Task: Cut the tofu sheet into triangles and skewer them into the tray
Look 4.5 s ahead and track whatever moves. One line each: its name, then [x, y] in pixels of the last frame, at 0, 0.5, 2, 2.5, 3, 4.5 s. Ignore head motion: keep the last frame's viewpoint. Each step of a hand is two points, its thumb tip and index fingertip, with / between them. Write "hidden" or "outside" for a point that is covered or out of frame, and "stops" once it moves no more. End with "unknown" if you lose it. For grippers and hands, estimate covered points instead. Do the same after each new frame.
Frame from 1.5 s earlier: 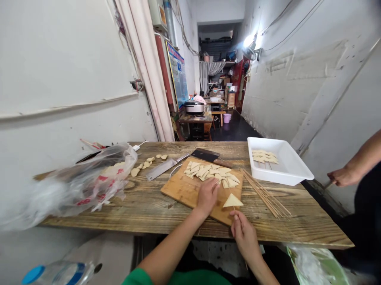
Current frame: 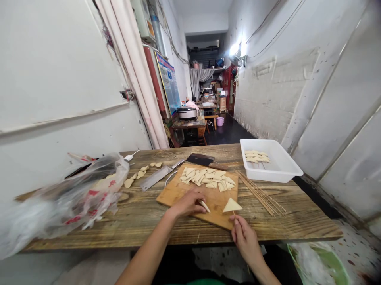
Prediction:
bamboo skewer: [234, 213] [218, 224] [213, 224] [211, 226] [212, 226] [237, 217]
tofu triangle: [232, 206] [216, 220] [212, 222] [209, 223] [211, 224] [235, 212]
tofu triangle: [205, 206] [198, 193] [198, 194] [200, 194] [201, 197] [233, 200]
left hand: [206, 210]/[205, 204] [197, 191]/[200, 191] [197, 190]/[200, 190] [199, 190]/[200, 190] [199, 193]/[201, 193] [214, 191]/[215, 186]
right hand: [235, 220]/[229, 218] [222, 236]/[217, 234] [217, 238]/[211, 237] [213, 240]/[207, 237] [215, 242]/[209, 238] [239, 229]/[233, 225]

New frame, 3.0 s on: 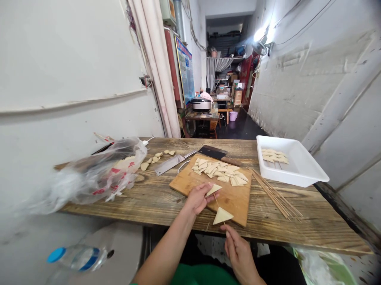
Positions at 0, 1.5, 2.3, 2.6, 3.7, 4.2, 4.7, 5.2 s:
bamboo skewer: [223, 219] [249, 214] [253, 216] [226, 220] [220, 217] stops
tofu triangle: [221, 216] [248, 209] [252, 211] [225, 217] [219, 215] stops
tofu triangle: [214, 189] [246, 197] [250, 200] [221, 205] [214, 204] stops
tofu triangle: hidden hidden [230, 181] [209, 183] [208, 184] [209, 186] [209, 187] [211, 188]
left hand: [212, 185]/[214, 185] [227, 185]/[228, 180] [229, 186]/[231, 181] [208, 184]/[209, 180] [207, 182]/[208, 179] [207, 183]/[209, 181] [208, 183]/[209, 182] [210, 185]/[211, 184]
right hand: [226, 234]/[218, 229] [251, 226]/[244, 221] [255, 228]/[246, 224] [232, 231]/[223, 232] [225, 230]/[217, 231] stops

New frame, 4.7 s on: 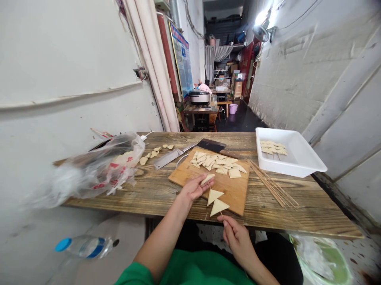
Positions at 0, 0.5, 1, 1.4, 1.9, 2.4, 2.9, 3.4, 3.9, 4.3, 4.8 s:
bamboo skewer: [220, 209] [221, 209] [222, 210] [223, 210] [224, 207] [257, 190] [285, 151] [286, 156] hidden hidden hidden
tofu triangle: [218, 207] [219, 207] [221, 207] [222, 207] [222, 203] [255, 186] [278, 150] [285, 151] hidden hidden hidden
tofu triangle: [214, 196] [215, 196] [217, 196] [217, 196] [219, 193] [248, 175] [278, 147] [284, 147] hidden hidden hidden
tofu triangle: [208, 179] [209, 181] [212, 182] [216, 184] [217, 184] [244, 167] [277, 143] [283, 143] hidden hidden hidden
left hand: [206, 176]/[207, 175] [208, 177]/[209, 176] [212, 179]/[212, 178] [215, 181]/[215, 179] [214, 179]/[216, 179] [216, 182]/[213, 178] [217, 184]/[214, 180] [220, 187]/[217, 182] [239, 179]/[238, 176] [238, 175]/[239, 180] [231, 178]/[235, 176]
right hand: [223, 221]/[216, 220] [225, 220]/[217, 219] [225, 222]/[218, 220] [226, 221]/[218, 219] [227, 218]/[220, 217] [261, 198]/[256, 200] [283, 148]/[287, 148] [290, 166]/[290, 168] [280, 189]/[278, 192] [273, 188]/[278, 188] [278, 186]/[280, 189]

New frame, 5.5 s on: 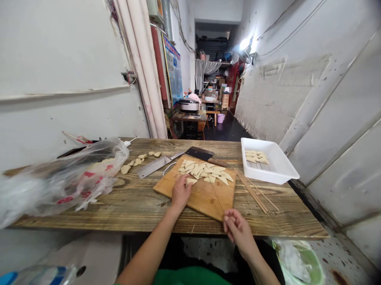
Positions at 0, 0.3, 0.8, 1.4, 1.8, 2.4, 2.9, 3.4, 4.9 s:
bamboo skewer: [220, 202] [210, 209] [205, 213] [206, 213] [207, 213] [211, 211] [214, 209] [215, 210] [237, 201]
tofu triangle: [191, 181] [191, 180] [192, 183] [194, 185] [196, 186] [201, 188] [206, 191] [209, 193] [240, 211]
left hand: [193, 183]/[191, 177] [193, 182]/[192, 182] [191, 182]/[193, 182] [193, 183]/[194, 183] [195, 186]/[196, 185] [200, 183]/[202, 183] [206, 187]/[207, 188] [208, 189]/[210, 190] [231, 182]/[234, 180]
right hand: [224, 215]/[223, 216] [219, 229]/[213, 225] [214, 235]/[209, 226] [215, 234]/[210, 225] [217, 236]/[211, 226] [217, 229]/[213, 215] [221, 229]/[216, 217] [222, 228]/[217, 217] [241, 221]/[236, 221]

